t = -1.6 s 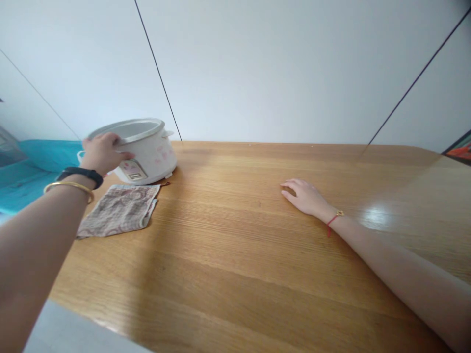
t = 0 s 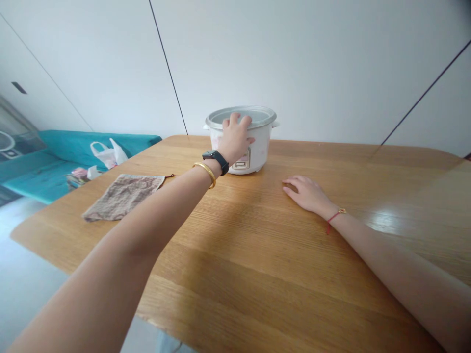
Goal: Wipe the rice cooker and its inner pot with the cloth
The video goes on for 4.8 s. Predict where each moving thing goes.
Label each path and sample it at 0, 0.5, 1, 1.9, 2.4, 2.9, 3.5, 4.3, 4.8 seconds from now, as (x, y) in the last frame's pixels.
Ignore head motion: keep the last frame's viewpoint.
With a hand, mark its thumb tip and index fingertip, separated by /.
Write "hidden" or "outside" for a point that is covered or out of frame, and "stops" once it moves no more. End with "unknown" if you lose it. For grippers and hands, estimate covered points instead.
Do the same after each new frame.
white rice cooker body: (244, 147) (238, 121) stops
silver metal inner pot: (241, 119) (240, 118) (240, 118) (240, 118) (241, 117) (230, 51) (177, 171) (222, 178) (227, 181)
pink checkered cloth: (125, 196) (133, 195) (218, 194) (256, 198) (256, 198) (256, 198) (252, 198) (247, 166) (214, 207)
left hand: (256, 138)/(254, 120) (144, 184)/(135, 194) (233, 200)/(227, 202) (219, 123)/(218, 126) (223, 119)/(220, 118) unknown
right hand: (285, 188)/(282, 185) (283, 187)/(280, 184) (281, 186)/(278, 182) (255, 120)/(259, 122) unknown

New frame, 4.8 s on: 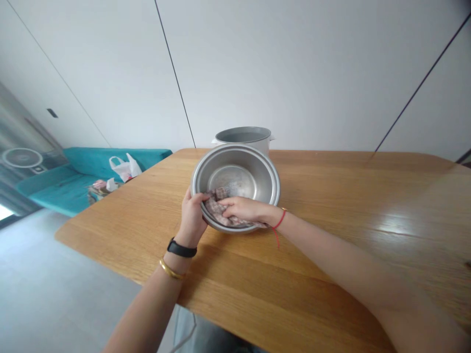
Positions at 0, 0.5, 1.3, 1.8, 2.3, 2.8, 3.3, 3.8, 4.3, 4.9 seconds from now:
silver metal inner pot: (235, 186) (247, 185) (240, 187) (242, 184) (237, 181) (231, 183) stops
pink checkered cloth: (224, 209) (216, 176) (267, 180) (226, 183) (255, 165) (220, 193) (249, 175) (225, 206) (262, 164) (282, 177)
left hand: (209, 194)/(203, 187) (201, 188)/(212, 181) (220, 195)/(217, 189) (209, 189)/(214, 183) (214, 192)/(209, 180) (210, 189)/(208, 182) (214, 188)/(211, 182) (210, 188)/(207, 185) (214, 194)/(206, 192) (213, 191)/(192, 175)
right hand: (223, 218)/(218, 220) (209, 182)/(205, 161) (263, 197)/(257, 191) (218, 182)/(215, 166) (246, 171)/(241, 166) (221, 209)/(214, 204) (245, 187)/(244, 183) (218, 211)/(218, 211) (266, 183)/(265, 167) (266, 178)/(269, 171)

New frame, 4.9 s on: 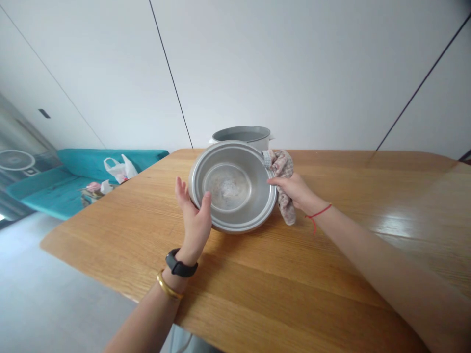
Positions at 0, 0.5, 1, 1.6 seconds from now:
silver metal inner pot: (232, 186) (232, 193) (259, 180) (251, 192)
pink checkered cloth: (283, 178) (278, 167) (311, 144) (242, 179)
left hand: (209, 194)/(186, 177) (237, 230)/(244, 230) (240, 190)/(234, 200) (236, 197)/(229, 206)
right hand: (266, 180)/(268, 172) (265, 173)/(268, 168) (292, 148)/(297, 147) (229, 225)/(231, 186)

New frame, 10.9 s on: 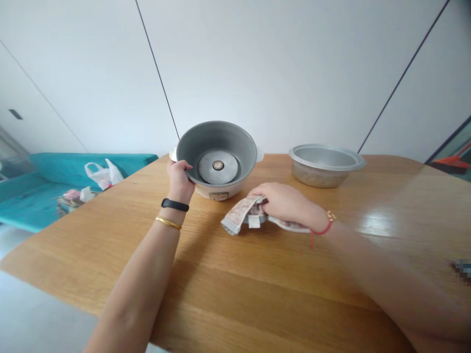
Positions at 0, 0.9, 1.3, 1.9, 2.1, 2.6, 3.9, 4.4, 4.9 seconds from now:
white rice cooker body: (217, 162) (238, 166) (240, 165) (237, 165) (240, 167) (259, 174) hidden (245, 166) (252, 169)
pink checkered cloth: (254, 213) (259, 182) (264, 173) (271, 162) (274, 157) (262, 153) (219, 176) (235, 194) (236, 166)
left hand: (190, 163)/(183, 157) (217, 167)/(215, 145) (214, 167)/(211, 147) (215, 168)/(210, 149) (221, 167)/(216, 149) (239, 173)/(231, 154) unknown
right hand: (264, 204)/(248, 203) (241, 192)/(246, 193) unknown

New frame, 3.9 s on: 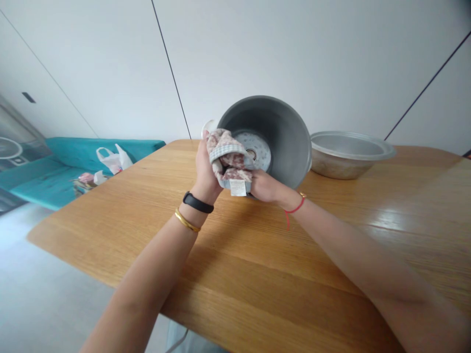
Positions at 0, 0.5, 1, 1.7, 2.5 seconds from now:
white rice cooker body: hidden (258, 150) (267, 153) (257, 150) (234, 149)
pink checkered cloth: (230, 160) (245, 181) (248, 151) (256, 178) (278, 133)
right hand: (227, 177)/(215, 177) (255, 186)/(252, 190) (245, 157)/(234, 145) (274, 168)/(268, 170) (282, 153)/(283, 127)

